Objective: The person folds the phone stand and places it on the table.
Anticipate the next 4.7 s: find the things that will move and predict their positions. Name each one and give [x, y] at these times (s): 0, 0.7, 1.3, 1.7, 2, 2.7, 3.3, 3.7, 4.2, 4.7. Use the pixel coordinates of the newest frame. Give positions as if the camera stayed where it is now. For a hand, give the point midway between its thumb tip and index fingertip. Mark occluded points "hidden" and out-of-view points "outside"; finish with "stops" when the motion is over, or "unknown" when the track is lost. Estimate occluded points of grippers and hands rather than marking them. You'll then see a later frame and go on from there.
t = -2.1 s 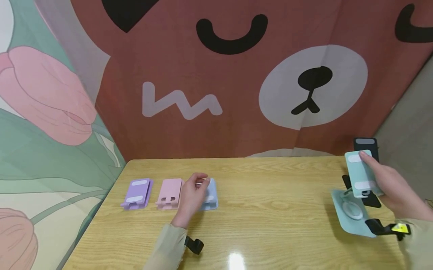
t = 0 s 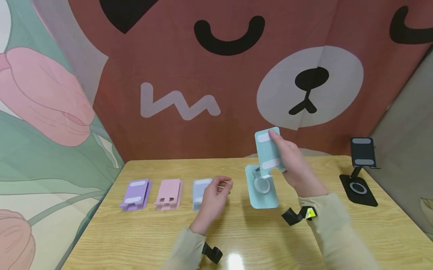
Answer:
teal phone stand: [266, 169] [248, 172] [240, 176] [240, 178] [239, 178] [237, 181] [235, 181] [234, 183] [231, 184] [229, 185]
left hand: [233, 181] [239, 182] [234, 184] [234, 185] [232, 184] [229, 187] [226, 186] [223, 186] [220, 185] [220, 183]
right hand: [269, 138] [251, 142] [243, 146] [242, 147] [242, 146] [244, 150] [243, 154] [241, 158] [239, 161] [238, 167]

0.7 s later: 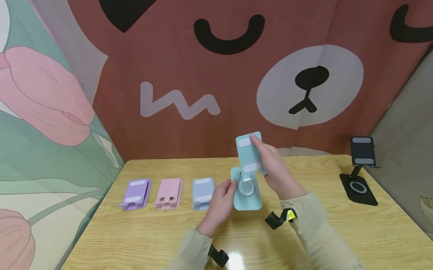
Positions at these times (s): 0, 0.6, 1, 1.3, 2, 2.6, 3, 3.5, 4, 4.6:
teal phone stand: [248, 172] [240, 175] [240, 178] [238, 177] [237, 181] [235, 180] [234, 182] [231, 184] [229, 184] [227, 187]
left hand: [239, 182] [234, 183] [234, 185] [232, 183] [229, 186] [226, 186] [223, 186] [220, 185] [220, 183] [220, 181]
right hand: [251, 142] [243, 146] [242, 146] [242, 146] [244, 150] [243, 153] [241, 158] [239, 161] [238, 166] [233, 171]

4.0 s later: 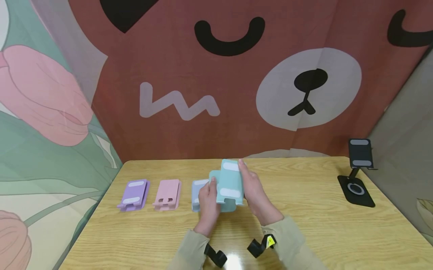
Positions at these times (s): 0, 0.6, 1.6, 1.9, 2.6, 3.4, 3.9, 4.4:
left hand: [219, 184] [219, 182] [221, 180] [222, 175] [225, 175] [219, 174] [222, 174] [225, 176]

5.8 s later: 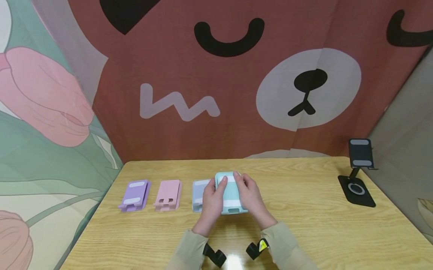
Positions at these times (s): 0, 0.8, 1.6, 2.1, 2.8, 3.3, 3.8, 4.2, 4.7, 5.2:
teal phone stand: [231, 193] [232, 190] [238, 191] [239, 192] [241, 194] stops
right hand: [239, 179] [238, 176] [244, 179] [244, 181] [247, 187] [247, 188] [264, 181] [294, 165] [345, 144] [370, 146]

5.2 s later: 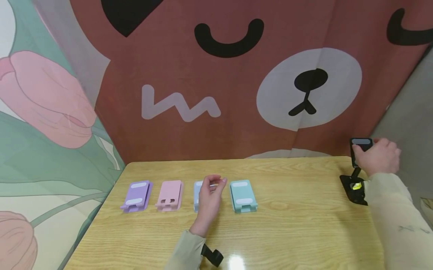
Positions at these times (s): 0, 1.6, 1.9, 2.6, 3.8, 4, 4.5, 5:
black phone stand: [358, 170] [342, 168] [336, 165] [304, 156] [255, 165] [249, 168] [242, 175] [242, 177]
left hand: [224, 178] [224, 180] [224, 179] [226, 179] [238, 180] stops
right hand: [371, 146] [355, 147] [345, 141] [314, 132] [267, 137] [261, 141] [253, 147] [251, 144]

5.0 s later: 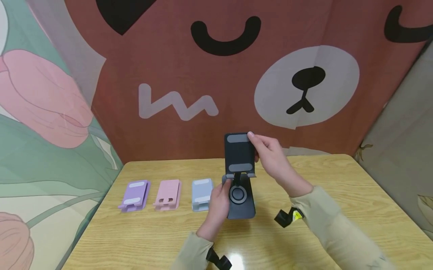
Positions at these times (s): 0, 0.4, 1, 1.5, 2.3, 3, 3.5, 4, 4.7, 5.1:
black phone stand: [239, 175] [238, 177] [233, 178] [232, 180] [229, 185] [228, 187] [228, 189] [228, 191] [228, 192] [233, 190]
left hand: [235, 181] [235, 183] [228, 183] [225, 182] [222, 179] [221, 179] [220, 177] [220, 177] [220, 177] [232, 178]
right hand: [248, 142] [244, 143] [241, 147] [238, 152] [236, 162] [234, 166] [233, 171] [232, 176] [232, 178] [239, 176]

